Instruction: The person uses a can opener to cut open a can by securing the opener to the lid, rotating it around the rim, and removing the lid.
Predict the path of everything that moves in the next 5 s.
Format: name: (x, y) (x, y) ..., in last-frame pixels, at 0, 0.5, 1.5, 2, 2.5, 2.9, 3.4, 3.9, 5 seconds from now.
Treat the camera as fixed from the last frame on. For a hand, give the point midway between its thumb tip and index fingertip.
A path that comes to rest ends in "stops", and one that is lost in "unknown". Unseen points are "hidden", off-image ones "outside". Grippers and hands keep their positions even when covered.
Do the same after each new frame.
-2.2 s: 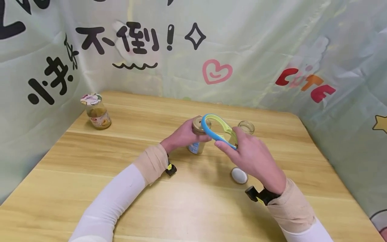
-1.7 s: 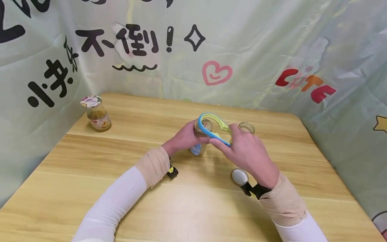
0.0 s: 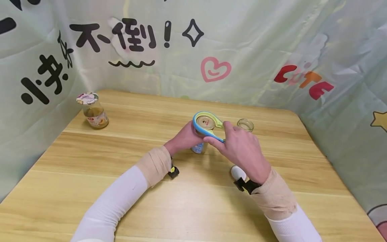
left hand: (215, 130) (215, 129) (215, 129) (215, 129) (215, 130) (215, 130) (216, 130) (216, 131) (215, 138)

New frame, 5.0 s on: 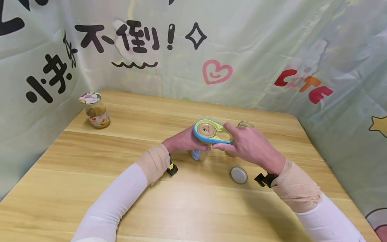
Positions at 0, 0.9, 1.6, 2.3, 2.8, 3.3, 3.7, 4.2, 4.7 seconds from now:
blue and green jar opener: (224, 136) (225, 134) (238, 135) (246, 160) (245, 168) (237, 176) (229, 182) (222, 185) (223, 188)
glass jar with blue label: (200, 147) (201, 146) (202, 140) stops
tan metal lid with white inside: (206, 130) (207, 128) (222, 125) (231, 142) (230, 149) (222, 157) (213, 165) (205, 170) (204, 174)
right hand: (225, 142) (227, 140) (238, 140) (246, 160) (245, 162) (237, 173) (228, 178) (221, 183) (222, 187)

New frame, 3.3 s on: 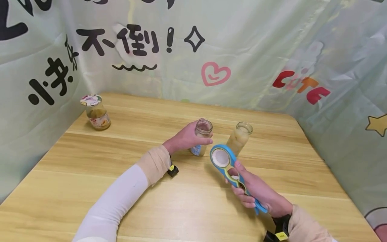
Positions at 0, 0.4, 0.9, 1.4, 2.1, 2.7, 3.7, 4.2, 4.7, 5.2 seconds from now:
blue and green jar opener: (236, 176) (227, 182) (221, 185) (221, 187) (221, 187) (220, 188) (220, 189) stops
tan metal lid with white inside: (221, 157) (211, 165) (203, 170) (203, 174) stops
left hand: (215, 135) (215, 135) (215, 134) (216, 133) (218, 132) (218, 131) (218, 129) (203, 110) (173, 89) (142, 80)
right hand: (235, 173) (227, 178) (220, 183) (221, 186) (221, 187) (220, 189) (220, 190) (219, 191) stops

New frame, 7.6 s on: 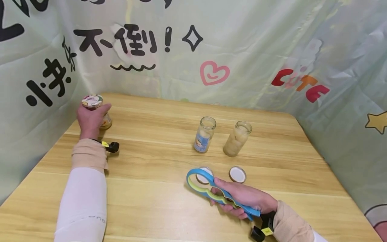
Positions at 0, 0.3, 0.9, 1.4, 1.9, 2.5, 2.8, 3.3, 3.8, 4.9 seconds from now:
blue and green jar opener: (219, 192) (219, 192) (219, 191) (219, 191) (219, 191) (220, 191) (220, 190) (222, 186) (222, 185) (225, 170)
glass jar of yellow fruit with pink label: (101, 118) (103, 117) (113, 116) (124, 116) (133, 118) (145, 122) (150, 124) (161, 128) (167, 133) (172, 137)
white lid with colorful pattern: (92, 101) (94, 101) (106, 99) (118, 100) (128, 104) (141, 107) (146, 109) (159, 114) (166, 118) (172, 123)
left hand: (102, 101) (105, 103) (115, 102) (128, 104) (139, 109) (153, 115) (159, 117) (171, 123) (177, 128) (183, 134)
right hand: (218, 195) (218, 194) (218, 193) (218, 193) (218, 193) (219, 193) (219, 193) (221, 187) (221, 186) (225, 173)

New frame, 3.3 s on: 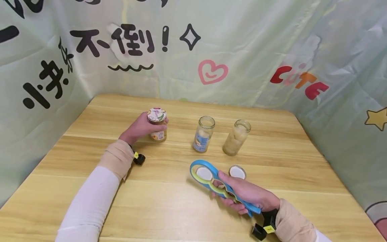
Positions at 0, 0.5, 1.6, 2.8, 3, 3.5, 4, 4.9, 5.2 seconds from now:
blue and green jar opener: (221, 186) (221, 185) (225, 170) (200, 141) (195, 140) (186, 136) (183, 134) stops
glass jar of yellow fruit with pink label: (158, 129) (164, 133) (171, 137) stops
white lid with colorful pattern: (157, 114) (164, 118) (171, 123) stops
left hand: (169, 123) (176, 128) (182, 134) (182, 134) (182, 134) (182, 134) (182, 132) stops
right hand: (220, 186) (221, 185) (225, 172) (201, 142) (196, 140) (189, 139) (184, 136) stops

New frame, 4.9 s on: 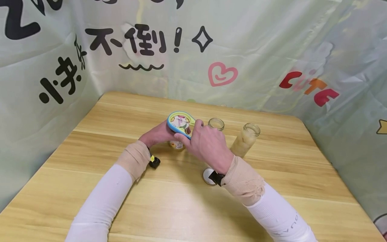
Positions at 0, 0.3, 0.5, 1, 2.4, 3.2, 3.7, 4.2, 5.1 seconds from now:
glass jar of yellow fruit with pink label: (177, 139) (177, 139) (177, 139) (177, 139) (176, 142) (176, 146) stops
white lid with colorful pattern: (180, 122) (180, 122) (181, 123) (181, 123) (178, 125) (178, 128) (177, 129) (177, 131) (179, 127)
left hand: (190, 131) (190, 132) (190, 132) (190, 131) (189, 136) (187, 139) stops
right hand: (192, 135) (192, 136) (192, 136) (192, 136) (194, 141) (194, 142) (195, 143) (196, 143) (199, 141)

